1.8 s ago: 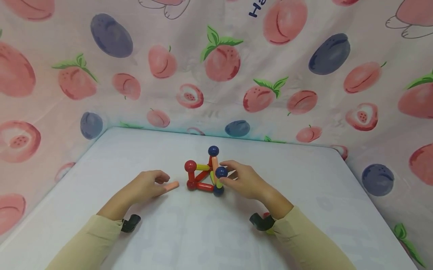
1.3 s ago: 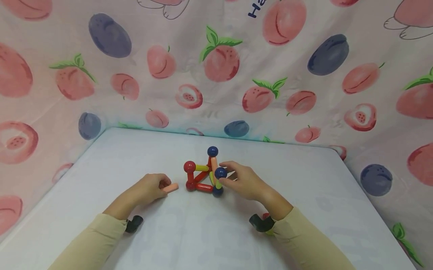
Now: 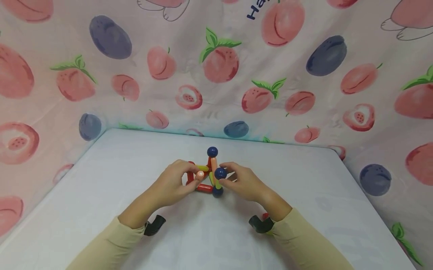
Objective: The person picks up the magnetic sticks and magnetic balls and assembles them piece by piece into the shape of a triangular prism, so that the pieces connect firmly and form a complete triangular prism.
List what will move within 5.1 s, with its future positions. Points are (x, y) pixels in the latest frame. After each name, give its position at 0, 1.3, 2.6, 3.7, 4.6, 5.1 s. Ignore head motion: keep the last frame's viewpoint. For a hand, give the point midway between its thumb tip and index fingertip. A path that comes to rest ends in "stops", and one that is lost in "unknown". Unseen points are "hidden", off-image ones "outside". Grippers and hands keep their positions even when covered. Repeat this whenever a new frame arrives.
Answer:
peach magnetic stick: (198, 178) (205, 177) (204, 180) (211, 181) stops
left hand: (203, 178) (209, 178) (200, 166) (202, 171) stops
right hand: (220, 173) (220, 173) (220, 174) (233, 176) (269, 210) (270, 209)

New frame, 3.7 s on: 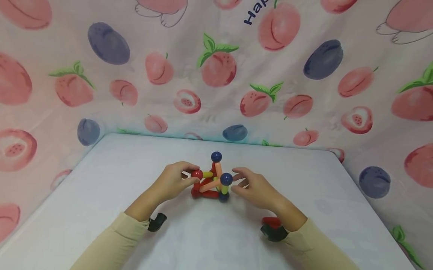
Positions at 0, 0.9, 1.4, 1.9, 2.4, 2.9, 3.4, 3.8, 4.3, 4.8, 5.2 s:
red magnetic stick: (271, 221) (271, 221) (270, 216) (269, 213) (246, 179) (218, 169) (212, 172) (210, 173) stops
right hand: (232, 180) (269, 214) (269, 212) (267, 213) (246, 181) (220, 170) (214, 173) (212, 175) (210, 175) (210, 176) (218, 176)

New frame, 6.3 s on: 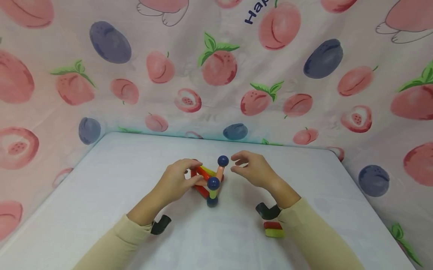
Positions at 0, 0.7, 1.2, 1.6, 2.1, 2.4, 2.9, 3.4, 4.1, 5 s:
peach magnetic stick: (202, 183) (202, 177) (202, 173) stops
red magnetic stick: (204, 174) (202, 168) (202, 163) stops
red magnetic stick: (273, 225) (273, 225) (273, 225) (273, 225) (273, 225) (273, 225) (273, 225) (272, 225) (269, 216) (261, 198)
left hand: (205, 172) (215, 183) (196, 174) stops
right hand: (231, 164) (227, 161) (228, 174) (229, 175) (242, 184) (256, 196) (263, 211) (265, 218) (268, 215) (262, 200)

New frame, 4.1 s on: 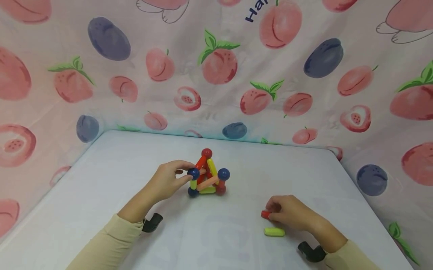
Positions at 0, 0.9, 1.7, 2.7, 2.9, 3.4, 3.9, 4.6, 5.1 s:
red magnetic stick: (269, 215) (262, 198) (217, 170) (207, 173) (207, 174) (207, 173) (207, 174) (200, 177) (201, 180)
left hand: (195, 172) (195, 173) (196, 172) (195, 172) (195, 173) (195, 173) (194, 171) (194, 172) (212, 185)
right hand: (268, 214) (261, 199) (218, 170) (208, 174) (208, 174) (211, 173) (220, 173) (219, 171) (217, 161)

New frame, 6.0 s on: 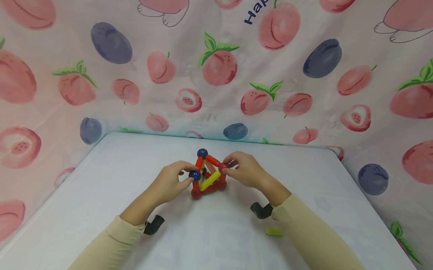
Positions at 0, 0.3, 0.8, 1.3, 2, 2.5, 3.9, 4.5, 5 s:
yellow-green magnetic stick: (274, 232) (274, 232) (274, 232) (274, 232) (274, 232) (273, 230) (239, 183) (217, 168) (210, 169)
right hand: (223, 167) (224, 169) (225, 169) (234, 173) (256, 202) (268, 223) (238, 186) (217, 170) (210, 171)

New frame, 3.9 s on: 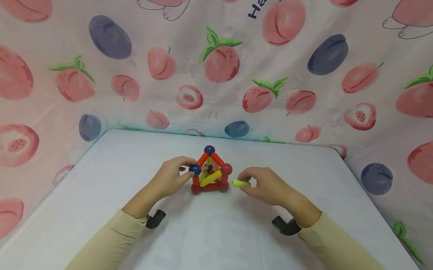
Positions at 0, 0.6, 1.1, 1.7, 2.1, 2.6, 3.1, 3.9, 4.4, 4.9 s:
red magnetic stick: (218, 159) (216, 157) (215, 155) (215, 155) (215, 156) (218, 159) (223, 162) stops
red magnetic stick: (203, 159) (203, 159) (203, 159) (203, 158) (203, 159) (204, 159) (209, 161) stops
yellow-green magnetic stick: (242, 183) (219, 168) (213, 168) (212, 168) (212, 169) (213, 170) (215, 172) stops
left hand: (197, 169) (198, 169) (197, 169) (198, 169) (199, 169) (199, 169) (202, 170) (204, 170) stops
right hand: (240, 185) (218, 169) (212, 170) (211, 170) (211, 171) (225, 167) (228, 173) stops

